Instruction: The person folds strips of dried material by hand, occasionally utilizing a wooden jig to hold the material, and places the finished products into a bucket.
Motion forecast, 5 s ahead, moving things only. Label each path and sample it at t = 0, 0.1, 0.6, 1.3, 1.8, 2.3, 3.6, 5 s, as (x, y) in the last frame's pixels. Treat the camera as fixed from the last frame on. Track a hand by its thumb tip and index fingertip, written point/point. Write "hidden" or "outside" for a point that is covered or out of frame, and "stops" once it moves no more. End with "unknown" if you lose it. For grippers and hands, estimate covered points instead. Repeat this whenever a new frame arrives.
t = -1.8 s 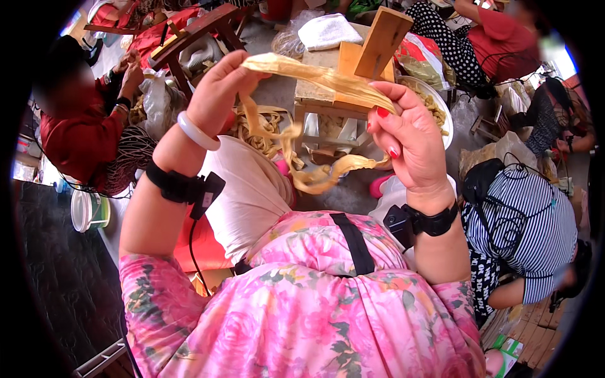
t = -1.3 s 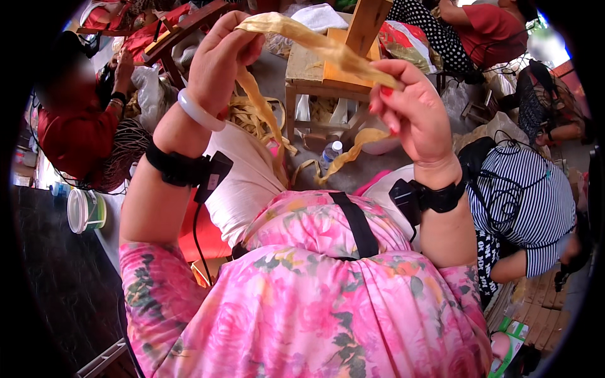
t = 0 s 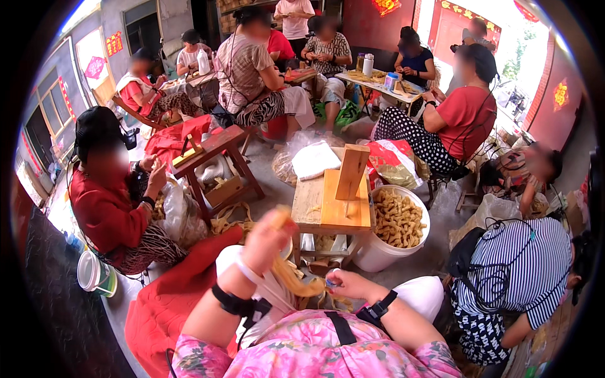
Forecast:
long tan strip of dried material: (288, 269) (313, 268) (331, 272) (335, 265) (338, 263) (337, 255) (336, 252) (339, 206)
left hand: (289, 226)/(291, 218) (313, 271)/(315, 263) (329, 277)/(326, 272) (328, 264)/(341, 252) (337, 267)/(339, 254) (333, 258)/(333, 249) (329, 252)/(335, 251) (334, 205)/(330, 207)
right hand: (332, 287)/(326, 279) (325, 278)/(320, 258) (333, 274)/(333, 267) (333, 274)/(332, 266) (347, 250)/(347, 251) (342, 257)/(340, 245) (339, 256)/(344, 256) (357, 206)/(357, 204)

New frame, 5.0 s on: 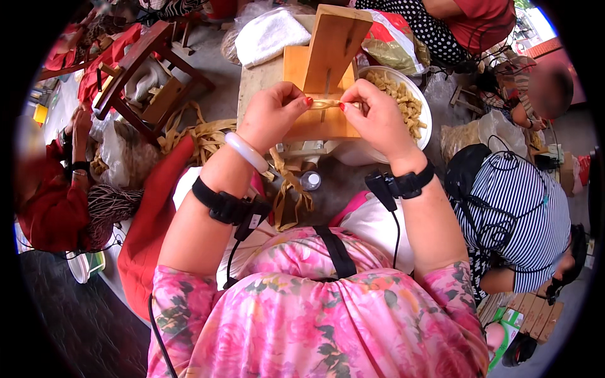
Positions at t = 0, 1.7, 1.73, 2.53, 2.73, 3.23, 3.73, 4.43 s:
long tan strip of dried material: (317, 104) (322, 187) (324, 183) (314, 170) (311, 167) (316, 188) (310, 200) (320, 120)
left hand: (308, 104)/(301, 105) (319, 190)/(324, 173) (320, 189)/(325, 169) (315, 179)/(323, 174) (314, 175)/(321, 168) (316, 175)/(324, 177) (309, 169)/(314, 166) (309, 119)/(300, 123)
right hand: (346, 106)/(346, 103) (329, 172)/(330, 171) (331, 168)/(332, 168) (334, 174)/(334, 166) (330, 180)/(328, 172) (325, 196)/(334, 193) (321, 210)/(328, 199) (350, 127)/(352, 121)

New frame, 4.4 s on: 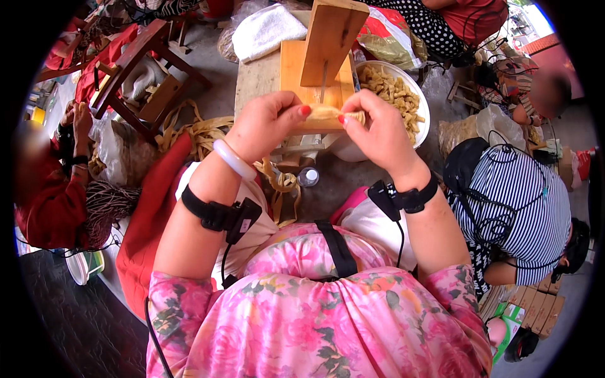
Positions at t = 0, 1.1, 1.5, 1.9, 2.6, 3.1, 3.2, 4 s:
long tan strip of dried material: (317, 112) (302, 157) (301, 163) (304, 172) (301, 168) (303, 191) (306, 202) (313, 172)
short knotted tan piece: hidden (330, 168) (326, 171) (330, 190) (350, 178) hidden hidden hidden
left hand: (306, 112)/(296, 116) (318, 174)/(322, 169) (319, 175)/(317, 181) (321, 185)/(315, 195) (319, 184)/(315, 186) (307, 197)/(311, 186) (315, 193)/(318, 189) (305, 179)/(319, 156)
right hand: (348, 119)/(349, 112) (347, 158)/(346, 149) (341, 176)/(342, 171) (339, 198)/(344, 186) (358, 176)/(354, 171) (318, 200)/(313, 181) (320, 193)/(320, 180) (320, 206)/(314, 196)

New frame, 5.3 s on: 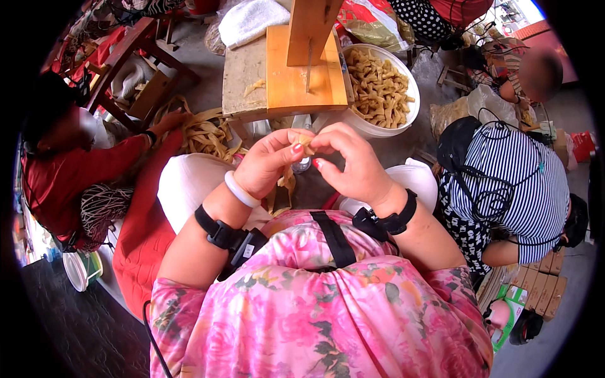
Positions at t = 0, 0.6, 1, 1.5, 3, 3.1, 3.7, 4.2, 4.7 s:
long tan strip of dried material: (301, 147) (293, 155) (297, 168) (303, 98) (311, 158) (316, 163) (304, 152) (303, 153) (298, 163)
left hand: (304, 147)/(317, 137) (289, 136)/(296, 135) (298, 144)/(300, 137) (291, 91)/(287, 99) (312, 166)/(317, 146) (309, 166)/(321, 146) (302, 153)/(311, 149) (301, 157)/(309, 148) (289, 138)/(291, 138)
right hand: (321, 156)/(323, 147) (318, 164)/(328, 170) (318, 175)/(322, 166) (340, 99)/(339, 93) (323, 139)/(318, 139) (322, 145)/(316, 143) (326, 148)/(323, 142) (316, 155)/(318, 159) (322, 167)/(329, 169)

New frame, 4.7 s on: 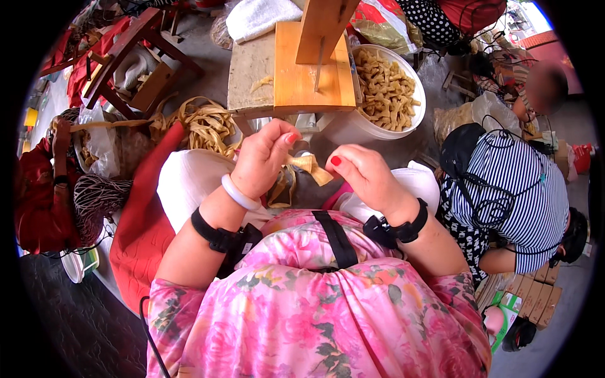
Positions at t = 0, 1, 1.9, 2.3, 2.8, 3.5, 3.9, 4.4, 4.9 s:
long tan strip of dried material: (302, 164) (275, 157) (298, 189) (320, 165) (303, 147) (302, 161) (300, 166) (309, 90) (312, 86)
left hand: (295, 138)/(297, 138) (298, 84)/(286, 84) (305, 169)/(313, 161) (310, 163)/(324, 143) (305, 154)/(312, 143) (289, 134)/(291, 135) (296, 145)/(297, 137) (298, 80)/(295, 92) (296, 81)/(287, 90)
right hand: (327, 169)/(334, 172) (352, 81)/(354, 75) (324, 164)/(324, 158) (325, 147)/(320, 141) (323, 159)/(328, 151) (334, 164)/(337, 167) (323, 174)/(328, 166) (344, 93)/(345, 86) (357, 88)/(357, 79)

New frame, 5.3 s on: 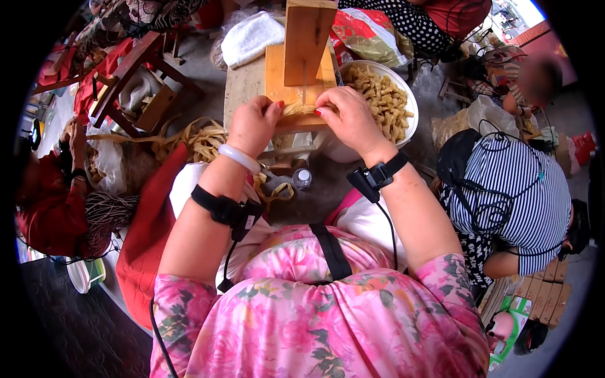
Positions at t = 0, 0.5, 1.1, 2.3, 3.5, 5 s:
long tan strip of dried material: (296, 110) (296, 144) (277, 150) (291, 166) (300, 171) (317, 206)
left hand: (280, 102)/(272, 110) (282, 136)/(280, 146) (256, 167)/(268, 158) (290, 176)/(297, 167) (286, 165)/(290, 171) (313, 208)/(326, 196)
right hand: (322, 111)/(322, 102) (343, 128)/(341, 108) (315, 184)/(306, 176) (310, 168)/(308, 158) (321, 174)/(323, 167) (331, 208)/(326, 201)

